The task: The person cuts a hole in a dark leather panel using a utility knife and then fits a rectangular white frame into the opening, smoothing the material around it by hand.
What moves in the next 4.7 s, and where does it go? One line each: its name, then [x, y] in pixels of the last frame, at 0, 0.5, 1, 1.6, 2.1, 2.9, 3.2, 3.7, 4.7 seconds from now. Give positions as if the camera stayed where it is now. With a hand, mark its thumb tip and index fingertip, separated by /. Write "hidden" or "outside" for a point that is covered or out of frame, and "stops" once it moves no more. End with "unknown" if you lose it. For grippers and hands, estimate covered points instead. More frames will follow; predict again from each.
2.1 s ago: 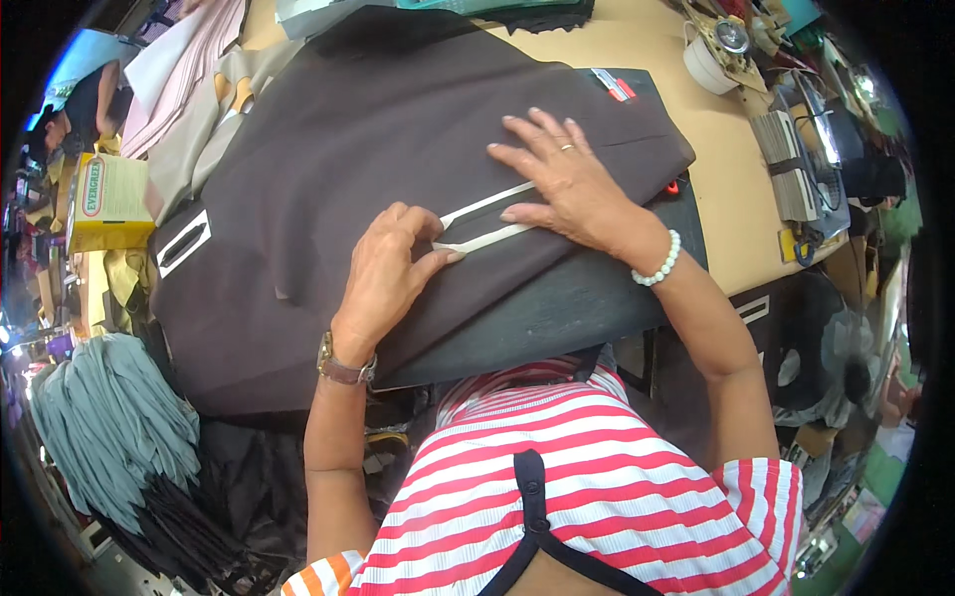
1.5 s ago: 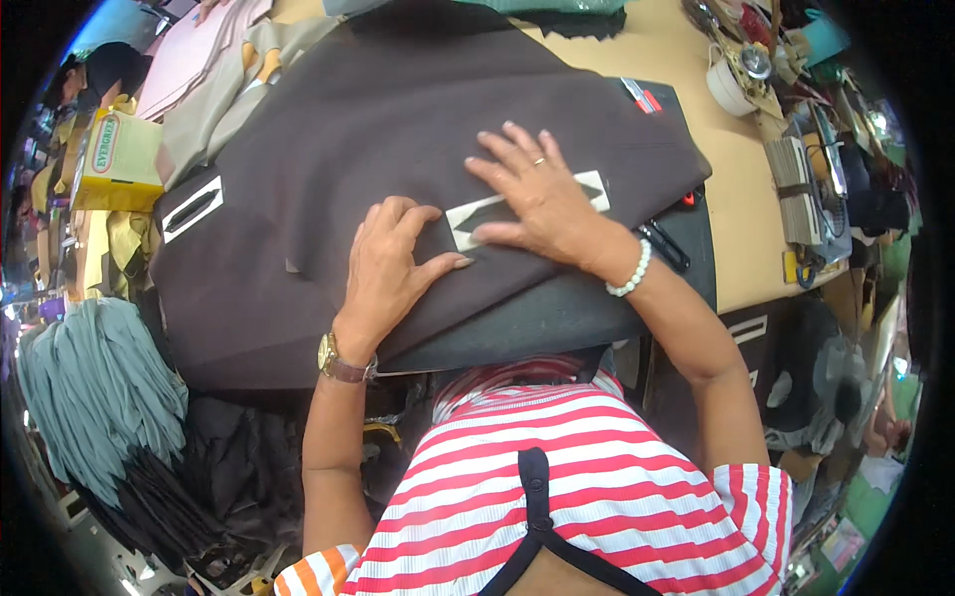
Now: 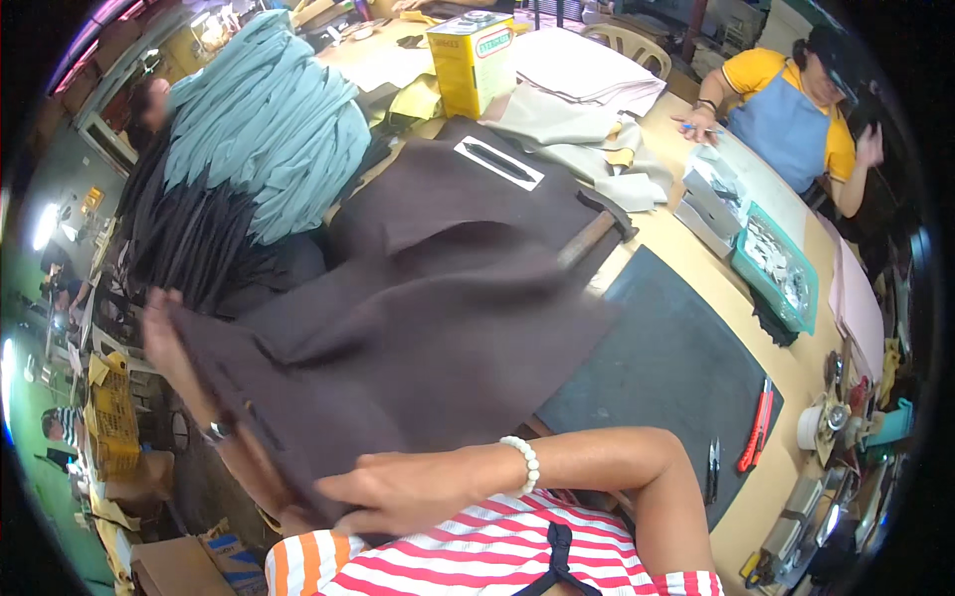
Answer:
dark leather panel with white frame: [410, 350] [400, 271] [473, 208] [488, 226] [474, 227] stops
dark leather panel with white frame: outside outside outside outside outside outside outside outside [669, 394]
claw hammer: [589, 234] [589, 234] hidden hidden [636, 235] [562, 231] stops
left hand: [169, 299]/[171, 287] [358, 97]/[362, 89] [438, 104]/[441, 98] [530, 180]/[505, 156] [538, 177]/[511, 152] [499, 159]/[487, 138] [487, 153]/[495, 137] [467, 145]/[491, 137] [631, 358]/[631, 274]
right hand: [350, 533]/[359, 506] [556, 236]/[561, 210] [605, 204]/[617, 185] [619, 229]/[621, 201] [682, 223]/[693, 182] [739, 385]/[773, 364] outside outside [703, 298]/[732, 288]

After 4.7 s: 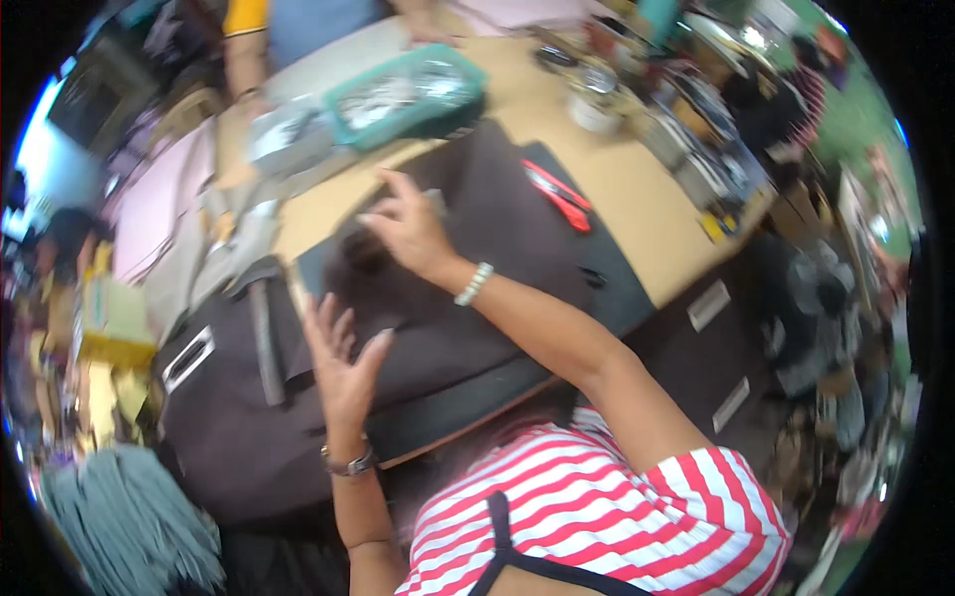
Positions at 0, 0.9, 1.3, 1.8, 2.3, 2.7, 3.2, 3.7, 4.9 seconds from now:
dark leather panel with white frame: [463, 283] [431, 300] [410, 318] [414, 308] [418, 310] [421, 316] [409, 316] [366, 391] [366, 367]
black thread snips: [592, 277] [592, 277] [592, 277] [592, 277] [592, 277] [592, 277] [592, 277] [592, 277] [538, 274]
left hand: [386, 337]/[311, 294] [334, 280]/[317, 254] [307, 297]/[298, 290] [302, 278]/[317, 302] [301, 278]/[319, 301] [300, 315]/[236, 272] [314, 347]/[299, 317] [235, 576]/[231, 568] [496, 370]/[453, 315]
right hand: [367, 218]/[379, 172] [381, 220]/[376, 186] [383, 215]/[379, 183] [364, 248]/[345, 222] [354, 263]/[352, 255] [360, 260]/[356, 253] [361, 245]/[336, 236] [338, 509]/[336, 495] [536, 285]/[544, 276]

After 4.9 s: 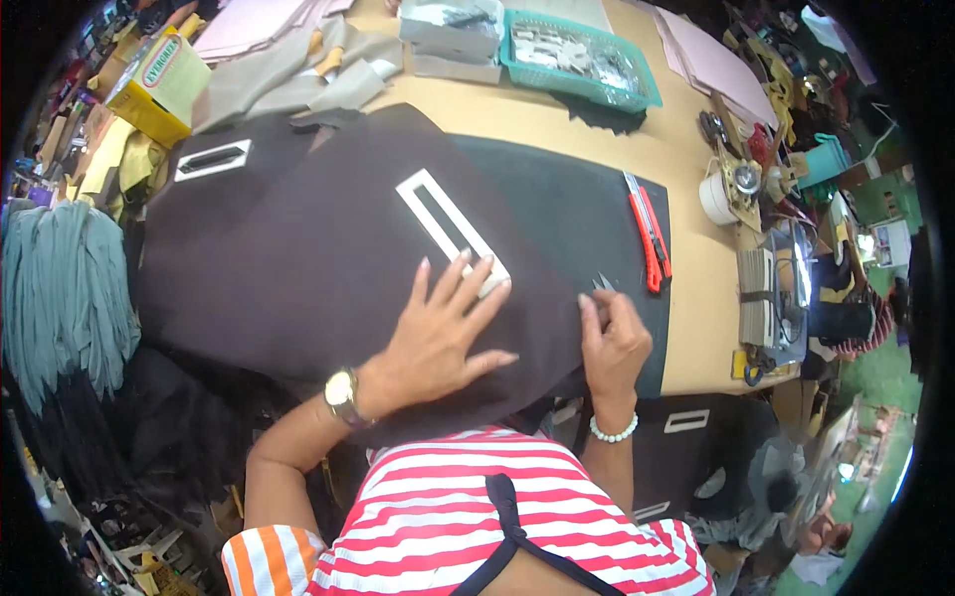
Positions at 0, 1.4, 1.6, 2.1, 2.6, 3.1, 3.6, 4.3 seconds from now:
dark leather panel with white frame: [380, 268] [366, 282] stops
red utility knife: [648, 232] [620, 214] [487, 237] [465, 239] [441, 221] [439, 223] [489, 266] [649, 241]
black thread snips: [603, 298] [576, 333] stops
left hand: [505, 353]/[502, 277] [473, 273]/[416, 190] [475, 277]/[414, 193] [478, 280]/[417, 193] [479, 279]/[417, 193] [480, 281]/[414, 195] [477, 280]/[411, 192] [332, 244]/[269, 212]
right hand: [587, 303]/[599, 300] [627, 241]/[639, 236] [533, 268]/[528, 220] [513, 284]/[493, 233] [507, 262]/[483, 215] [508, 262]/[486, 215] [556, 314]/[528, 263] [649, 273]/[648, 266]

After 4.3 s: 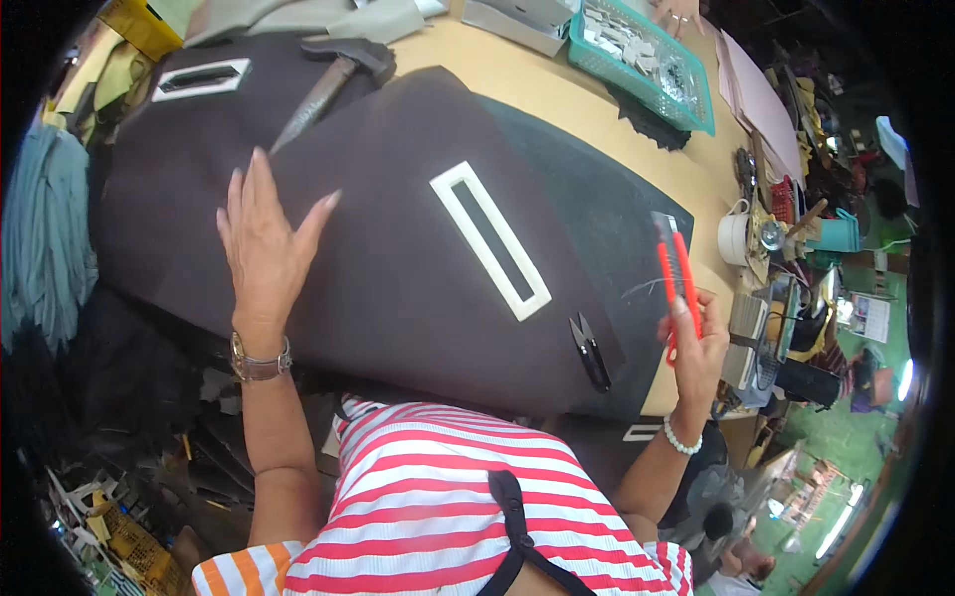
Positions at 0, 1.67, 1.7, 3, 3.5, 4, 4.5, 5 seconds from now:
dark leather panel with white frame: [388, 253] [439, 302] [441, 307] [463, 329] [491, 328] [505, 326] [507, 323] [518, 332]
black thread snips: [589, 352] [532, 278] [531, 280] [541, 291] [545, 313] [561, 303] [564, 306] [565, 346]
left hand: [326, 202]/[257, 154] [469, 206]/[468, 195] [469, 208]/[467, 195] [512, 248]/[515, 236] [511, 254]/[514, 240] [521, 258]/[529, 253] [524, 254]/[533, 246] [545, 282]/[554, 266]
right hand: [662, 306]/[660, 296] [531, 265]/[512, 246] [535, 265]/[515, 248] [548, 280]/[549, 274] [560, 299]/[556, 298] [568, 300]/[568, 299] [566, 307]/[575, 295] [580, 317]/[576, 291]

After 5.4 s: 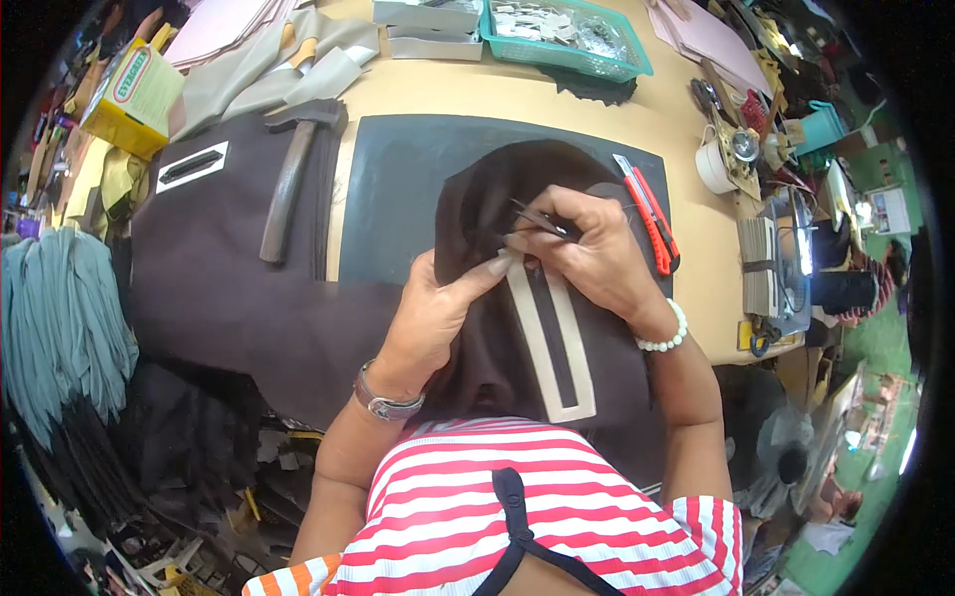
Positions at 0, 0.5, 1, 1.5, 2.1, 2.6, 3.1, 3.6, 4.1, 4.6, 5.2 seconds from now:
dark leather panel with white frame: [500, 320] [460, 289] [251, 301] [258, 383] [444, 317] [426, 289] [423, 287] [419, 289] [417, 276] [421, 276] [455, 294]
black thread snips: [545, 222] [582, 305] [542, 284] [559, 259] [533, 313] [537, 279] [525, 275] [522, 270] [519, 268] [516, 256] hidden
left hand: [502, 263]/[511, 244] [410, 207]/[357, 147] [131, 264]/[128, 248] [232, 308]/[223, 296] [451, 236]/[455, 226] [479, 240]/[483, 225] [485, 250]/[481, 229] [473, 231]/[473, 222] [472, 249]/[464, 223] [467, 243]/[461, 219] [484, 235]/[469, 202]
right hand: [521, 234]/[527, 235] [554, 326]/[556, 315] [489, 299]/[493, 254] [564, 250]/[533, 239] [535, 290]/[518, 282] [539, 261]/[545, 257] [528, 256]/[541, 253] [537, 269]/[539, 277] [533, 261]/[538, 271] [521, 260]/[529, 267] [589, 277]/[602, 254]

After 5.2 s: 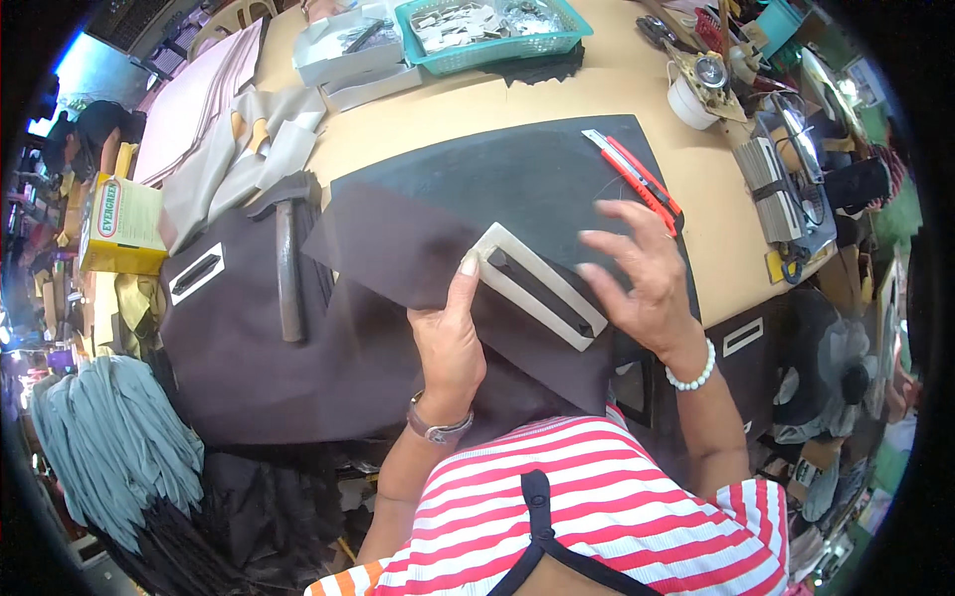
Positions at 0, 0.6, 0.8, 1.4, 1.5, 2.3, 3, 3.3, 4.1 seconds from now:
dark leather panel with white frame: [463, 328] [465, 345] [474, 346] [457, 338] [459, 345] [464, 357] [453, 350] [436, 355] [353, 340]
left hand: [472, 264]/[449, 235] [458, 281]/[451, 254] [462, 284]/[453, 256] [411, 296]/[391, 279] [387, 310]/[367, 297] [485, 305]/[488, 295] [459, 309]/[445, 275] [435, 308]/[416, 266] [372, 292]/[288, 277]
right hand: [592, 267]/[597, 241] [475, 274]/[473, 261] [454, 254]/[461, 245] [561, 302]/[545, 260] [561, 299]/[545, 260] [571, 313]/[545, 294] [496, 286]/[480, 229] [456, 284]/[435, 227] [206, 250]/[219, 248]

